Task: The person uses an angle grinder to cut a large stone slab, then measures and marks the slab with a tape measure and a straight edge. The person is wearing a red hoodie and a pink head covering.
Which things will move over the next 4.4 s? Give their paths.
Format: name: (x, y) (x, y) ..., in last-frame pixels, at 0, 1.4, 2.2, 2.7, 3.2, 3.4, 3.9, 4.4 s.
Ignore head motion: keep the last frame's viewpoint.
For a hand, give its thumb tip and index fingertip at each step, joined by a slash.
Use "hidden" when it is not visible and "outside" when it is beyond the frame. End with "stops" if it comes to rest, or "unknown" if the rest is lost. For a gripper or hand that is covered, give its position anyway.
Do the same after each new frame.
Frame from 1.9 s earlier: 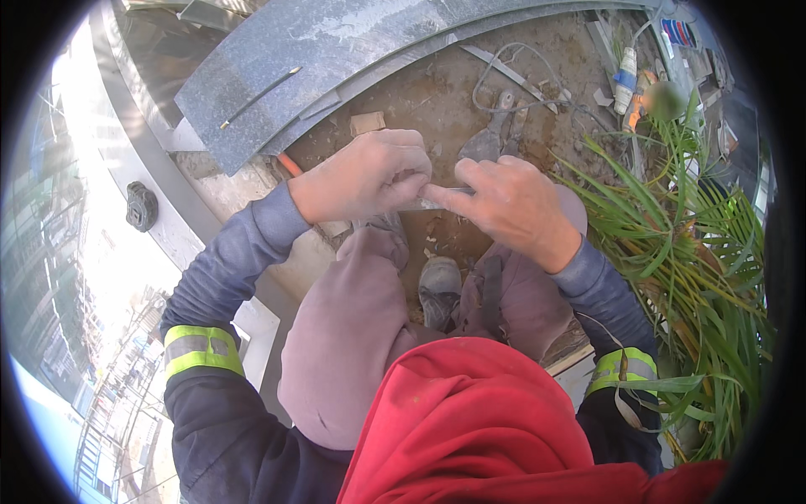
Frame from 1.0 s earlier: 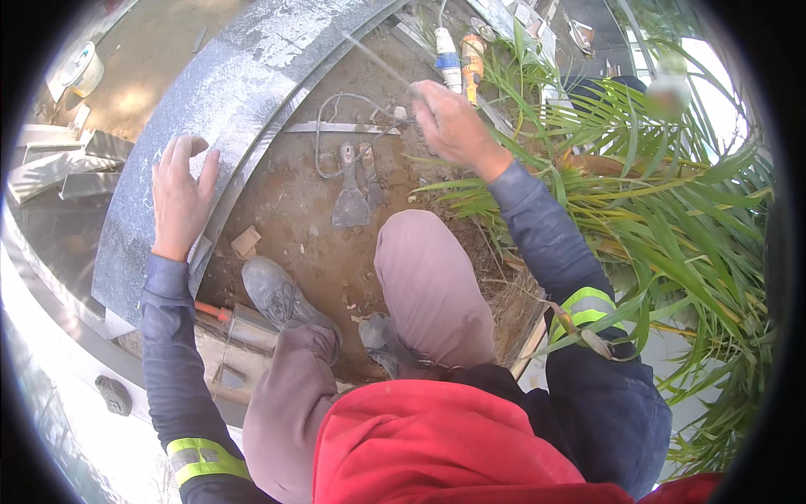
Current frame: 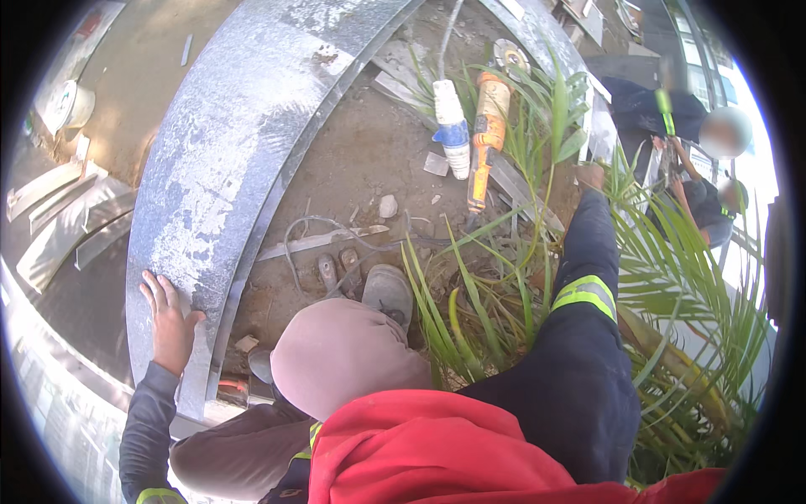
metal try square: (597, 123) hidden (165, 391) (186, 355) (186, 369) (188, 362) (191, 364) (189, 358)
pointed steel scribing blade: hidden hidden (174, 390) (222, 372) (189, 365) (190, 334) (144, 330) (140, 349)
black pencil: (184, 380) (184, 380) (184, 380) (184, 380) (179, 359) (178, 350) hidden hidden
left hand: (210, 306)/(177, 266) (212, 281)/(178, 256) (147, 401)/(149, 392) (150, 372)/(160, 372) (148, 387)/(162, 380) (151, 380)/(163, 376) (167, 379)/(166, 371) (176, 377)/(180, 372)
right hand: (608, 163)/(615, 169) (490, 55)/(470, 52) (195, 406)/(199, 392) (226, 367)/(221, 361) (194, 362)/(180, 360) (189, 326)/(181, 327) (154, 332)/(137, 317) (151, 351)/(140, 331)

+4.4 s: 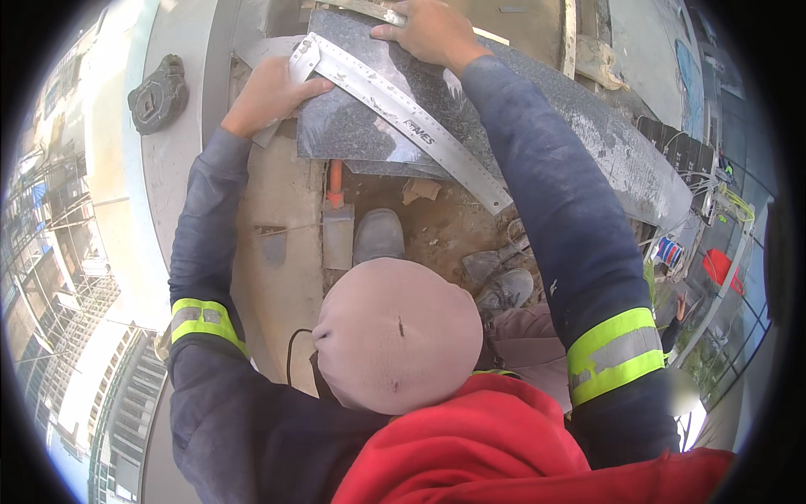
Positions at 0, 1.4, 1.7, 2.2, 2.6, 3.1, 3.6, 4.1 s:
metal try square: (393, 107) (354, 123) (354, 106) (367, 96) (381, 101) stops
pointed steel scribing blade: (365, 9) (449, 204) (468, 187) (483, 185) (489, 174) (478, 176) stops
left hand: (334, 81)/(314, 84) (290, 31)/(293, 24) (283, 27)/(284, 17) (304, 23)/(302, 12) (323, 38)/(302, 3) (336, 56)/(293, 1) stops
right hand: (379, 33)/(405, 16) (427, 224)/(425, 212) (441, 207)/(442, 195) (451, 205)/(457, 191) (461, 194)/(464, 192) (458, 186)/(459, 185) stops

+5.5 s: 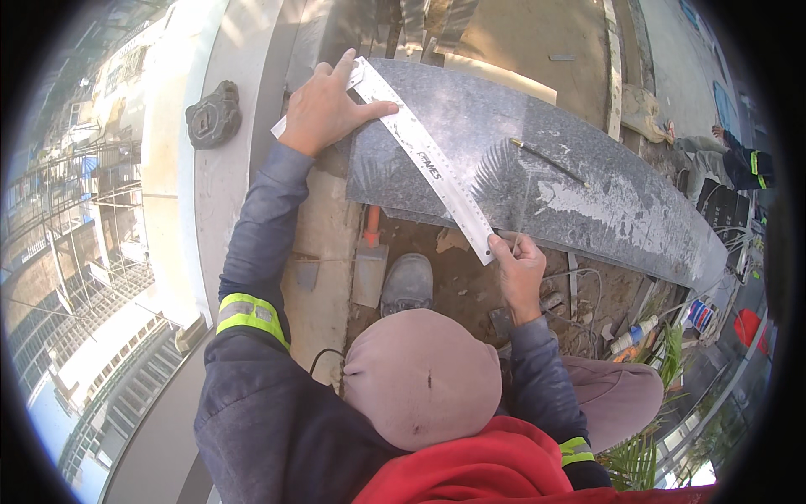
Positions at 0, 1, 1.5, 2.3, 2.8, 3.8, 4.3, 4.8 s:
pointed steel scribing blade: (518, 227) (522, 223) (512, 228) (527, 170) (451, 144) (410, 110) (489, 223) (445, 156)
left hand: (392, 113)/(350, 55) (397, 113)/(351, 48) (399, 124)/(343, 46) (401, 131)/(343, 53) (405, 132)/(348, 55) (403, 125)/(341, 53) stops
right hand: (493, 238)/(495, 236) (492, 236)/(493, 237) (487, 235)/(487, 236) (519, 203)/(519, 182) (478, 188)/(453, 139) (439, 153)/(419, 112) (528, 275)/(501, 226) (482, 211)/(458, 164)

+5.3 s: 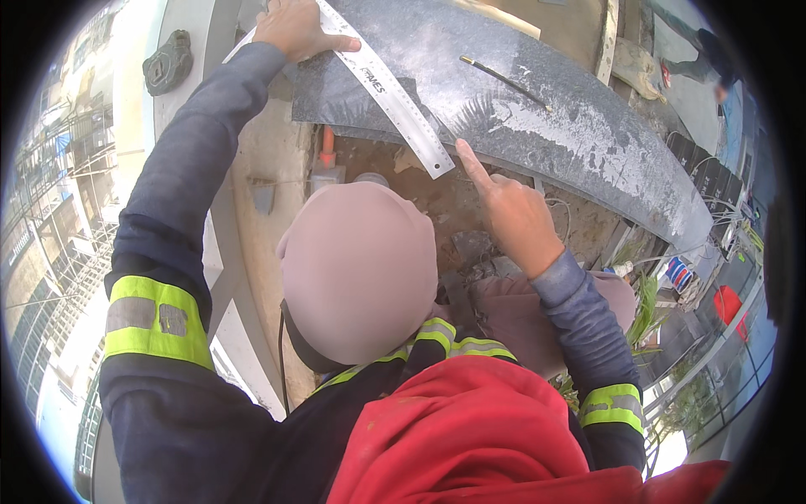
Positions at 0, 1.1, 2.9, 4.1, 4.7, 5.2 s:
metal try square: (371, 73) (370, 75) (374, 79) (198, 241) (207, 299) (275, 263)
pointed steel scribing blade: (451, 132) (482, 169) (502, 229) (711, 191) (667, 106) (598, 91)
left hand: (350, 49)/outside (348, 48)/outside (358, 48)/outside (148, 212)/(144, 225) (166, 236)/(156, 250) (273, 201)/(263, 207)
right hand: (495, 203)/(468, 143) (517, 230)/(490, 179) (535, 263)/(507, 228) (686, 206)/(717, 184) (640, 141)/(668, 100) (601, 131)/(608, 88)

